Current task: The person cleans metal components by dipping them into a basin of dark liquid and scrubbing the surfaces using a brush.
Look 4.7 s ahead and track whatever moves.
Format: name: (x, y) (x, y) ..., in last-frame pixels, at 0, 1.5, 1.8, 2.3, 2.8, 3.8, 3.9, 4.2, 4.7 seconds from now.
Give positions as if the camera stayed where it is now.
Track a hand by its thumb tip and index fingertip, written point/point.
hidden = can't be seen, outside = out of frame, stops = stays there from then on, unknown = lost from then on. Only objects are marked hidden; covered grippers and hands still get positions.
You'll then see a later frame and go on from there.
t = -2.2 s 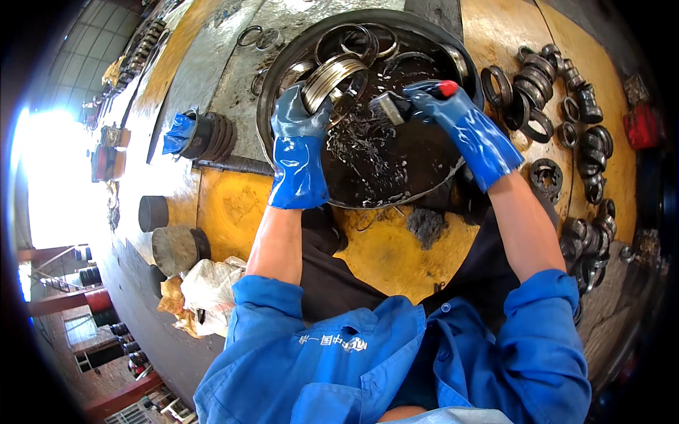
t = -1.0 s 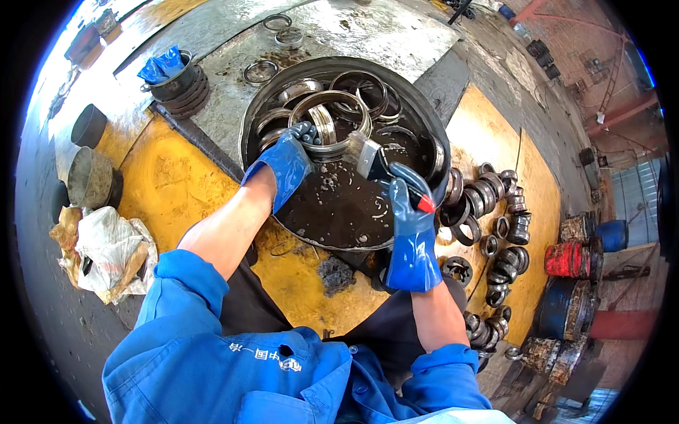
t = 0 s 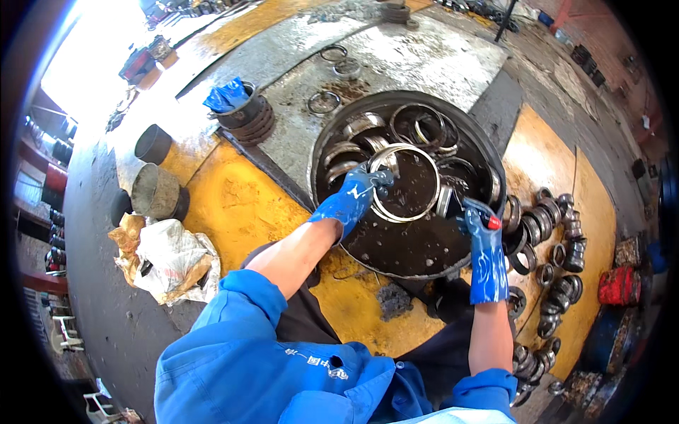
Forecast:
paintbrush with red-tipped handle: (467, 210) (476, 191) (476, 192) (477, 194) (479, 194) (488, 190) (488, 188) (487, 192) (473, 206)
large thin steel ring: (402, 183) (367, 90) (363, 66) stops
left hand: (393, 180)/(395, 175) (380, 122)/(379, 113) (383, 159)/(374, 149) (374, 211)/(366, 192) (376, 233)/(368, 220) (383, 226)/(381, 228) (384, 226)/(382, 227) (398, 225)/(394, 227) (404, 239)/(403, 228)
right hand: (469, 211)/(468, 202) (482, 196)/(484, 186) (482, 196)/(484, 186) (479, 196)/(482, 187) (481, 195)/(484, 185) (486, 192)/(489, 182) (487, 192)/(490, 182) (485, 192)/(488, 183) (480, 197)/(478, 200)

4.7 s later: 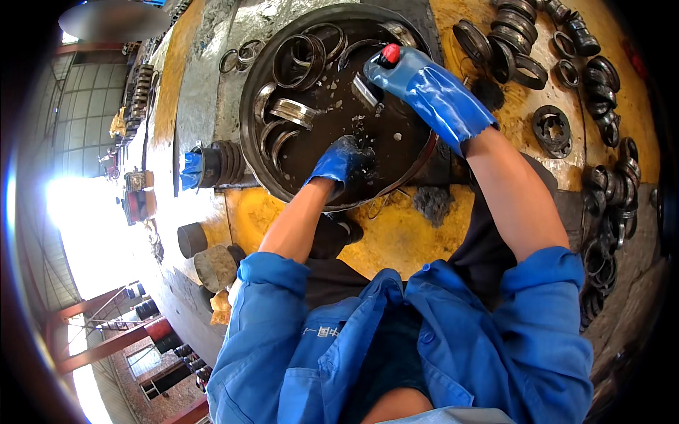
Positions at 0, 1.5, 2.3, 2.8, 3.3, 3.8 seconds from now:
paintbrush with red-tipped handle: (375, 82) (360, 141) (356, 167) (354, 142) (353, 159) (347, 151)
flanged steel bearing ring: (363, 157) (352, 139) (348, 154) (342, 148) (340, 152) (344, 147)
left hand: (370, 154)/(366, 144) (352, 150)/(330, 139) (349, 150)/(333, 135) (349, 155)/(331, 146) (346, 152)/(333, 141) (351, 151)/(330, 135)
right hand: (367, 69)/(378, 70) (366, 145)/(360, 138) (365, 172)/(361, 166) (352, 152)/(356, 142) (355, 165)/(353, 158) (357, 155)/(352, 147)

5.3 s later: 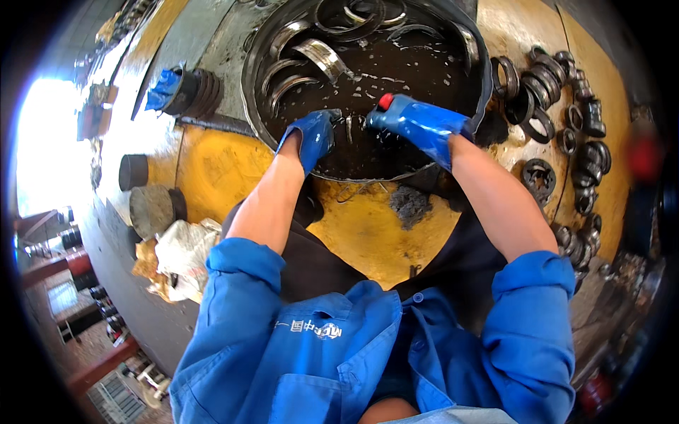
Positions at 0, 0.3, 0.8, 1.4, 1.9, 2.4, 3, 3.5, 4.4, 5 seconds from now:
paintbrush with red-tipped handle: (371, 116) (379, 86) (370, 135) (372, 102) (394, 95) (370, 109) (397, 81) (365, 101) (382, 91) (413, 55)
flanged steel bearing ring: (348, 127) (355, 118) (360, 120) (353, 108) (371, 111) (358, 106) (347, 94) (342, 73) (343, 78) (348, 82)
left hand: (324, 117)/(338, 117) (335, 118)/(343, 113) (331, 129)/(324, 113) (345, 101)/(343, 108) (372, 111)/(359, 109) (360, 131)/(354, 122) (338, 98)/(339, 87) (333, 88)/(333, 75) (336, 86)/(339, 79) (325, 88)/(331, 87)
right hand: (372, 120)/(380, 113) (387, 79)/(399, 84) (370, 147)/(368, 142) (371, 103)/(367, 98) (391, 93)/(394, 91) (373, 112)/(369, 105) (401, 69)/(401, 68) (365, 111)/(359, 101) (388, 83)/(388, 82) (441, 49)/(429, 49)

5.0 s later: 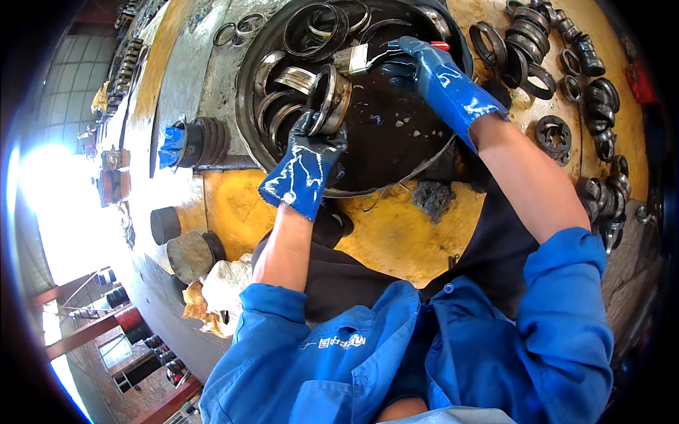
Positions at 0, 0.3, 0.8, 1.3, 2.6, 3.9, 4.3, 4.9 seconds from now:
paintbrush with red-tipped handle: (380, 55) (369, 74) (363, 128) (379, 55) (394, 80) (388, 104) (376, 106) (393, 98)
flanged steel bearing ring: (330, 101) (334, 112) (325, 102) (348, 110) (350, 115) (360, 125) (360, 116) (368, 105)
left hand: (311, 112)/(316, 110) (329, 120)/(339, 111) (356, 131)/(362, 127) (352, 125)/(365, 122) (350, 138)/(359, 137) (358, 141)/(351, 110) (362, 138)/(356, 105) (361, 138)/(349, 115)
right hand: (403, 40)/(394, 44) (381, 62)/(379, 66) (366, 130)/(361, 121) (396, 46)/(390, 44) (391, 75)/(391, 72) (389, 96)/(394, 97) (378, 111)/(378, 106) (388, 100)/(387, 97)

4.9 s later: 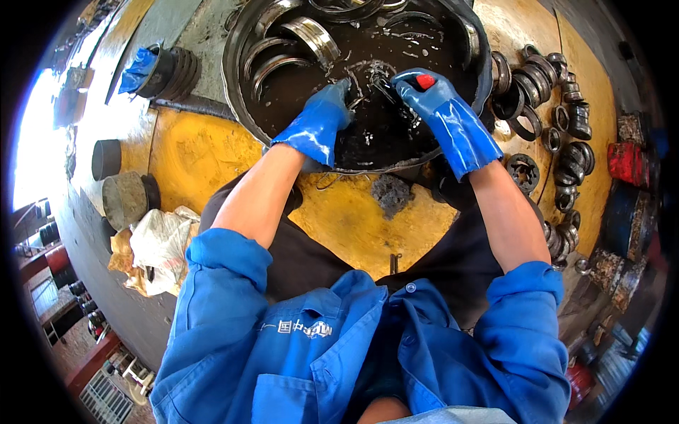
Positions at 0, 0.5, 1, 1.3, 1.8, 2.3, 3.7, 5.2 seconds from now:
paintbrush with red-tipped handle: (400, 87) (410, 66) (383, 79) (358, 118) (396, 64) (374, 106) (389, 92) (378, 82)
flanged steel bearing ring: (366, 85) (365, 93) (364, 98) (363, 100) (380, 98) (368, 94) (354, 102) (342, 109)
left hand: (347, 115)/(342, 88) (371, 99)/(365, 90) (362, 100)/(358, 102) (360, 102)/(358, 105) (370, 95)/(367, 97) (364, 103)/(361, 102) (335, 114)/(342, 99) (332, 118)/(333, 99)
right hand: (396, 87)/(394, 84) (417, 46)/(423, 64) (378, 66)/(388, 74) (352, 124)/(367, 128) (389, 49)/(399, 58) (367, 102)/(372, 102) (390, 86)/(392, 86) (373, 75)/(383, 78)

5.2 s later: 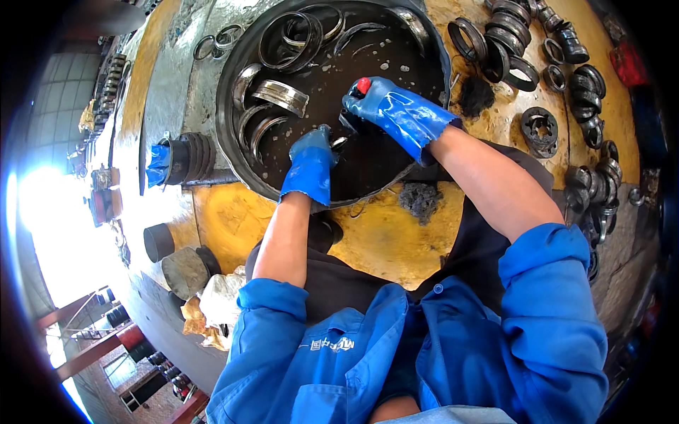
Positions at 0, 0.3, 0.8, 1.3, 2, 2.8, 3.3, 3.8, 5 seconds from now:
paintbrush with red-tipped handle: (352, 108) (355, 107) (352, 111) (353, 111) (354, 112) (346, 61) (346, 57) (339, 59) (334, 121)
flanged steel bearing ring: (337, 142) (338, 143) (329, 147) (327, 148) (324, 141) (336, 131) (330, 125) (328, 126) (278, 113)
left hand: (331, 154)/(326, 137) (332, 151)/(327, 137) (317, 157)/(315, 145) (313, 158)/(309, 149) (308, 150)/(302, 136) (318, 115)/(327, 104) (319, 125)/(332, 118) (337, 124)/(350, 121) (313, 128)/(323, 118)
right hand: (344, 104)/(356, 101) (347, 101)/(357, 102) (344, 104)/(355, 104) (344, 105)/(356, 105) (347, 104)/(356, 111) (353, 39)/(357, 47) (353, 33)/(358, 45) (341, 39)/(352, 48) (340, 108)/(337, 104)

